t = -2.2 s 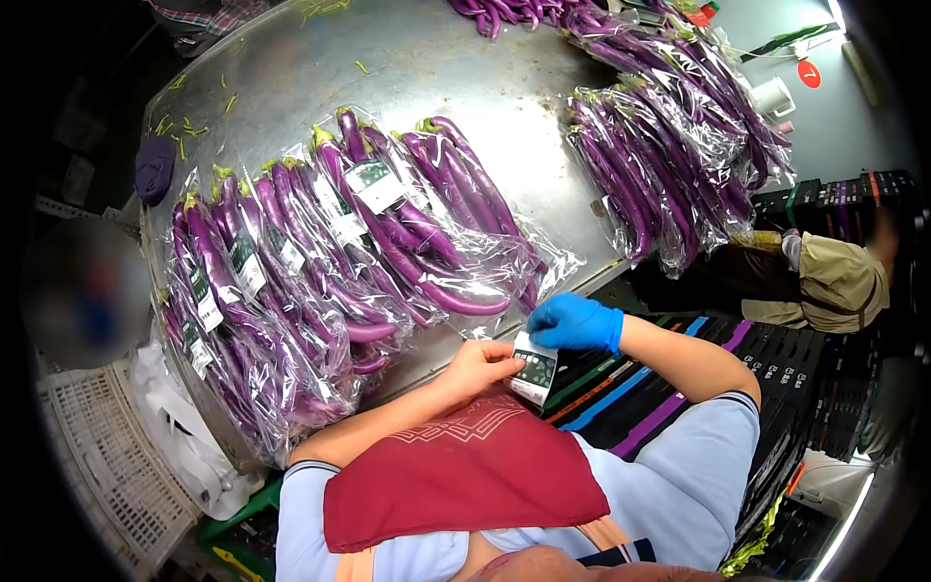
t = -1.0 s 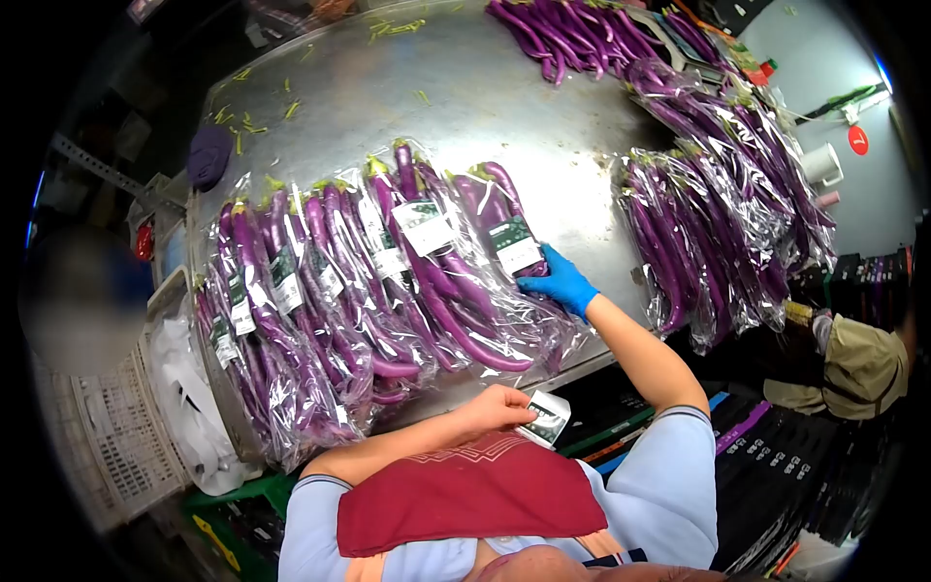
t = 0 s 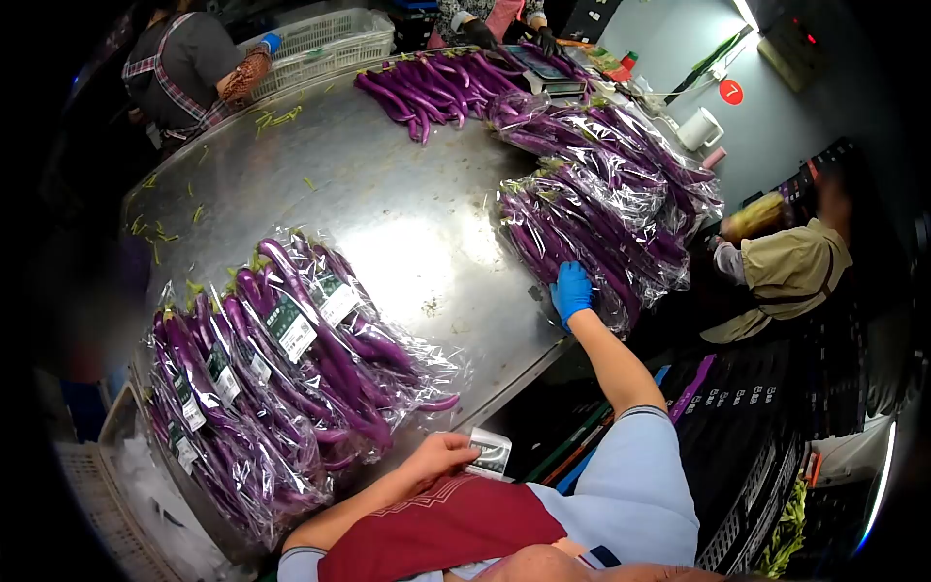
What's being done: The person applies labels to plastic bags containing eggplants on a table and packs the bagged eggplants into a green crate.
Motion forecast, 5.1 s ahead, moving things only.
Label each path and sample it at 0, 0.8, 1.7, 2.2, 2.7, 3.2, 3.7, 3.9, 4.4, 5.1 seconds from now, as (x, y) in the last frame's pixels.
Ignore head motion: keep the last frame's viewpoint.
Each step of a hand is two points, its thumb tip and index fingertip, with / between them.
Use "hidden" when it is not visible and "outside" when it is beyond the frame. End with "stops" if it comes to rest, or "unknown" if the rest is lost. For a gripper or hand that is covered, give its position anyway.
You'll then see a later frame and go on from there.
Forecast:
strip of green and white labels: (489, 453) (495, 436) (499, 474) (494, 453) (504, 437) (489, 439) (490, 442) (484, 449) (484, 460) (486, 434)
clear bag of eggplants: (553, 262) (412, 289) (425, 293) (425, 293) (425, 293) (425, 293) (437, 286) (470, 282) (305, 348) (298, 355)
green and white label: hidden hidden (496, 464) (500, 413) (505, 329) (416, 277) (439, 273) (455, 262) (277, 347) (284, 343)
left hand: (477, 451)/(483, 449) (483, 435)/(490, 429) (487, 460)/(495, 456) (485, 443)/(489, 445) (491, 446)/(491, 450) (478, 439)/(481, 438) (479, 441)/(481, 443) (476, 448)/(474, 454) (471, 458)/(474, 461) (475, 434)/(478, 434)
right hand: (552, 282)/(566, 270) (446, 344)/(437, 319) (493, 457)/(499, 448) (497, 426)/(497, 413) (513, 305)/(510, 305) (441, 285)/(432, 280) (459, 307)/(457, 285) (489, 285)/(486, 278) (371, 363)/(360, 318) (585, 152)/(588, 149)

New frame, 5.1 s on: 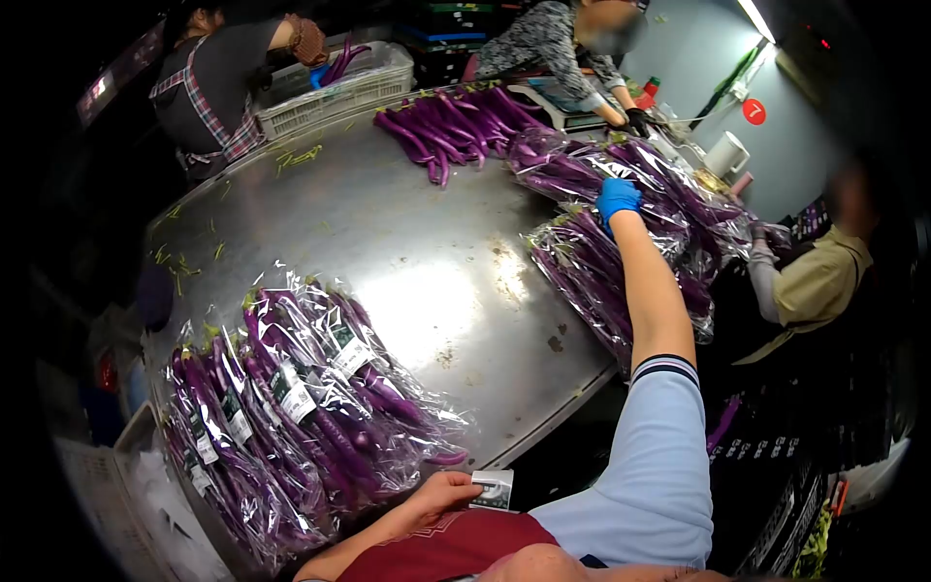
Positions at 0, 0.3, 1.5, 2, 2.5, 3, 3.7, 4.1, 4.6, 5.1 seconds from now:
strip of green and white labels: (492, 489) (494, 483) (495, 488) (507, 506) (501, 511) (527, 521) (503, 523) (503, 511) (502, 498) (500, 499)
clear bag of eggplants: (596, 182) (571, 218) (475, 358) (441, 339) (437, 348) stops
clear bag of eggplants: hidden hidden (491, 287) (485, 291) (493, 322) (505, 327) stops
green and white label: hidden hidden hidden hidden hidden hidden (501, 521) (500, 508) (500, 498) (497, 496)
left hand: (481, 488)/(484, 488) (483, 482)/(487, 482) (481, 498)/(486, 496) (498, 508)/(499, 511) (488, 507)/(494, 501) (509, 531)/(516, 526) (493, 513)/(496, 510) (491, 500)/(494, 496) (491, 493)/(496, 490) (488, 491)/(492, 483)
right hand: (605, 195)/(608, 191) (542, 215)/(546, 201) (574, 335)/(572, 331) (456, 348)/(461, 323) (494, 355)/(498, 324) (531, 493)/(519, 477) (502, 507)/(503, 498) (499, 495)/(502, 486) (503, 474)/(505, 467) (498, 477)/(501, 470)

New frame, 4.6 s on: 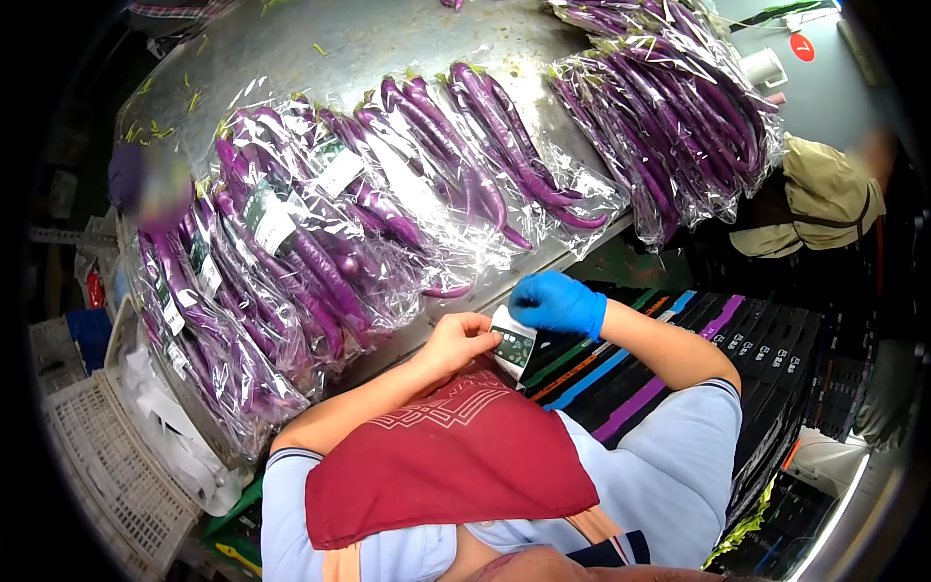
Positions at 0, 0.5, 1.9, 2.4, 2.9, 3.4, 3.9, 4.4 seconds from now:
strip of green and white labels: (511, 345) (508, 345) (549, 349) (518, 354) (514, 360) (520, 350) (520, 343) (531, 349)
clear bag of eggplants: (516, 150) (516, 150) (516, 150) (516, 150) (516, 150) (516, 150) (519, 147) (489, 156)
green and white label: (511, 343) (508, 341) (442, 123) stops
green and white label: hidden hidden hidden (519, 351) (515, 354) (540, 103) (505, 120) (468, 120)
left hand: (499, 338)/(504, 334) (495, 334)/(499, 326) (533, 345)/(541, 338) (510, 346)/(511, 349) (505, 346)/(506, 347) (510, 353)/(509, 354) (509, 347)/(507, 347) (520, 351)/(520, 350)
right hand: (514, 315)/(516, 307) (509, 317)/(511, 310) (547, 321)/(553, 307) (526, 326)/(529, 319) (511, 329)/(514, 321) (563, 80)/(565, 82) (532, 173)/(533, 139) (521, 162)/(524, 121)

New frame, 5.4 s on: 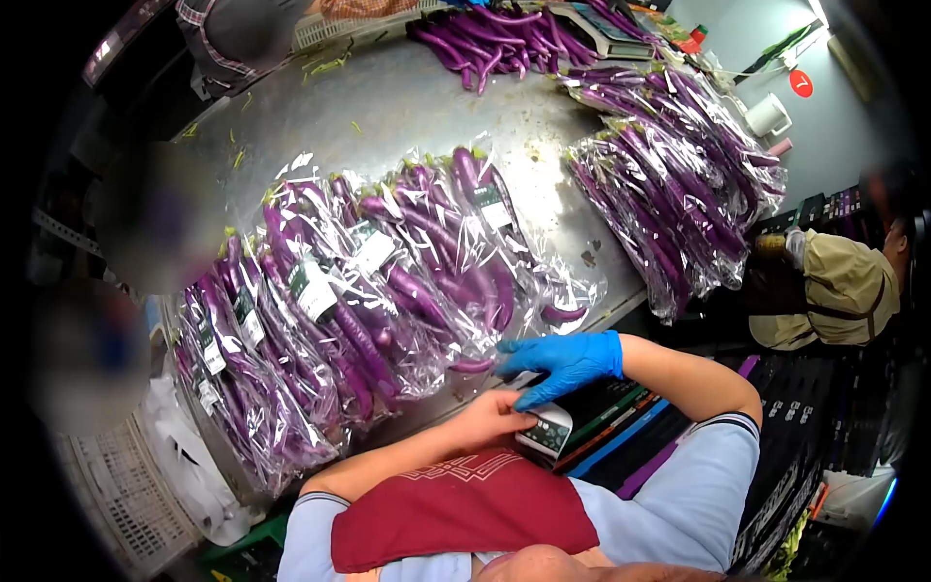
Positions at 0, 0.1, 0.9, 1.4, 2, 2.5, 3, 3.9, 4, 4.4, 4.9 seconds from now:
strip of green and white labels: (545, 431) (540, 439) (519, 454) (527, 437) (531, 424) (524, 417) (537, 413) (534, 418) (532, 420) (533, 444) (530, 431)
clear bag of eggplants: hidden hidden hidden hidden hidden hidden (626, 209) (491, 207) (441, 247) (451, 257) (451, 257)
green and white label: hidden hidden (521, 449) (528, 432) (556, 360) (440, 161) (440, 239) (440, 239) hidden hidden hidden
left hand: (537, 420)/(546, 416) (529, 427)/(541, 422) (511, 438)/(517, 436) (518, 423)/(523, 422) (520, 419)/(524, 420) (514, 414)/(518, 416) (528, 409)/(530, 413) (526, 413)/(530, 418) (521, 415)/(522, 420) (518, 440)/(530, 434) (520, 430)/(525, 432)
right hand: (525, 402)/(505, 372) (535, 415)/(534, 397) (518, 434)/(522, 426) (527, 415)/(526, 406) (562, 343)/(559, 336) (438, 171)/(436, 165) (615, 214)/(617, 195) (487, 245)/(495, 196) (426, 303)/(430, 261) (510, 422)/(500, 399) (558, 375)/(563, 363)

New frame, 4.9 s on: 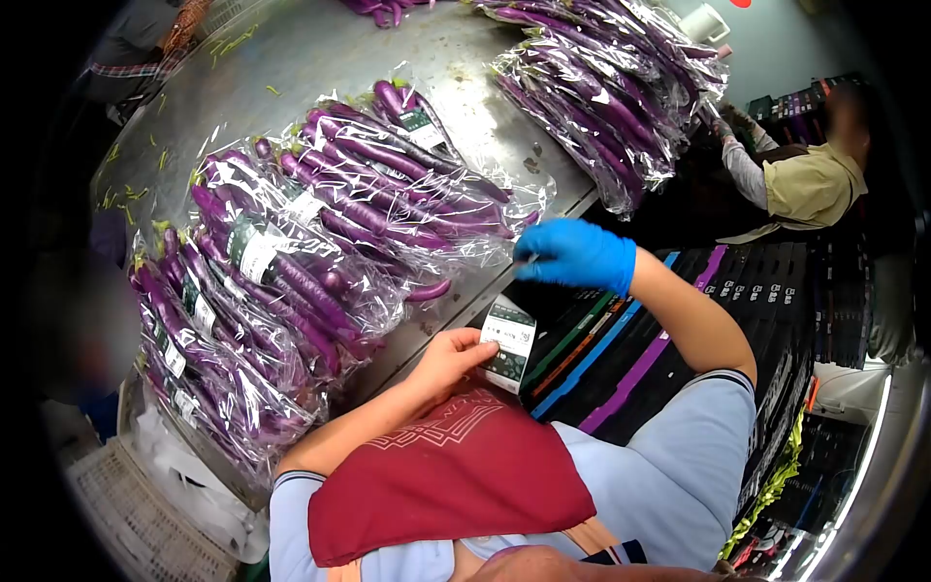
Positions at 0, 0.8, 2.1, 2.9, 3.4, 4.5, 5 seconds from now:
strip of green and white labels: (506, 345) (505, 354) (502, 336) (509, 324) (518, 352) (513, 358) (489, 381)
clear bag of eggplants: hidden hidden hidden (631, 26) (360, 131) (338, 213) (338, 213)
green and white label: (508, 332) (508, 349) (362, 174) (362, 174) (362, 174) hidden hidden
left hand: (495, 346)/(501, 348) (497, 343)/(501, 345) (492, 335)/(490, 337) (499, 325)/(502, 325) (511, 350)/(516, 349) (494, 389)/(503, 386) (486, 363)/(491, 364)
right hand: (520, 275)/(523, 263) (508, 325)/(506, 315) (489, 160)/(488, 150) (639, 32)/(651, 26) (411, 176)/(401, 141) (538, 291)/(532, 271) (492, 354)/(499, 346)

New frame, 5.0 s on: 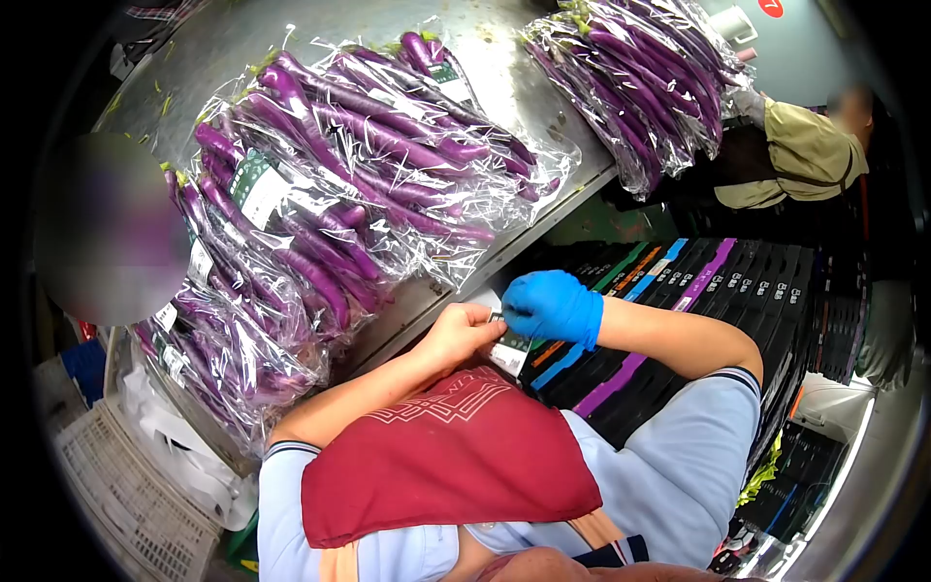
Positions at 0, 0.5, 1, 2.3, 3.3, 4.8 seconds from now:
strip of green and white labels: (506, 346) (527, 314) (514, 310) (573, 495) hidden hidden
green and white label: (506, 340) (497, 71) (333, 111) hidden (226, 370) hidden
left hand: (504, 327)/(509, 329) (512, 335)/(501, 347) (505, 315)/(506, 320) (538, 500)/(535, 495) (491, 496)/(495, 485) (243, 555)/(216, 531)
right hand: (512, 317)/(519, 311) (520, 50)/(521, 47) (389, 133)/(363, 127) (614, 542)/(617, 540) (500, 438)/(497, 435) (120, 257)/(115, 263)

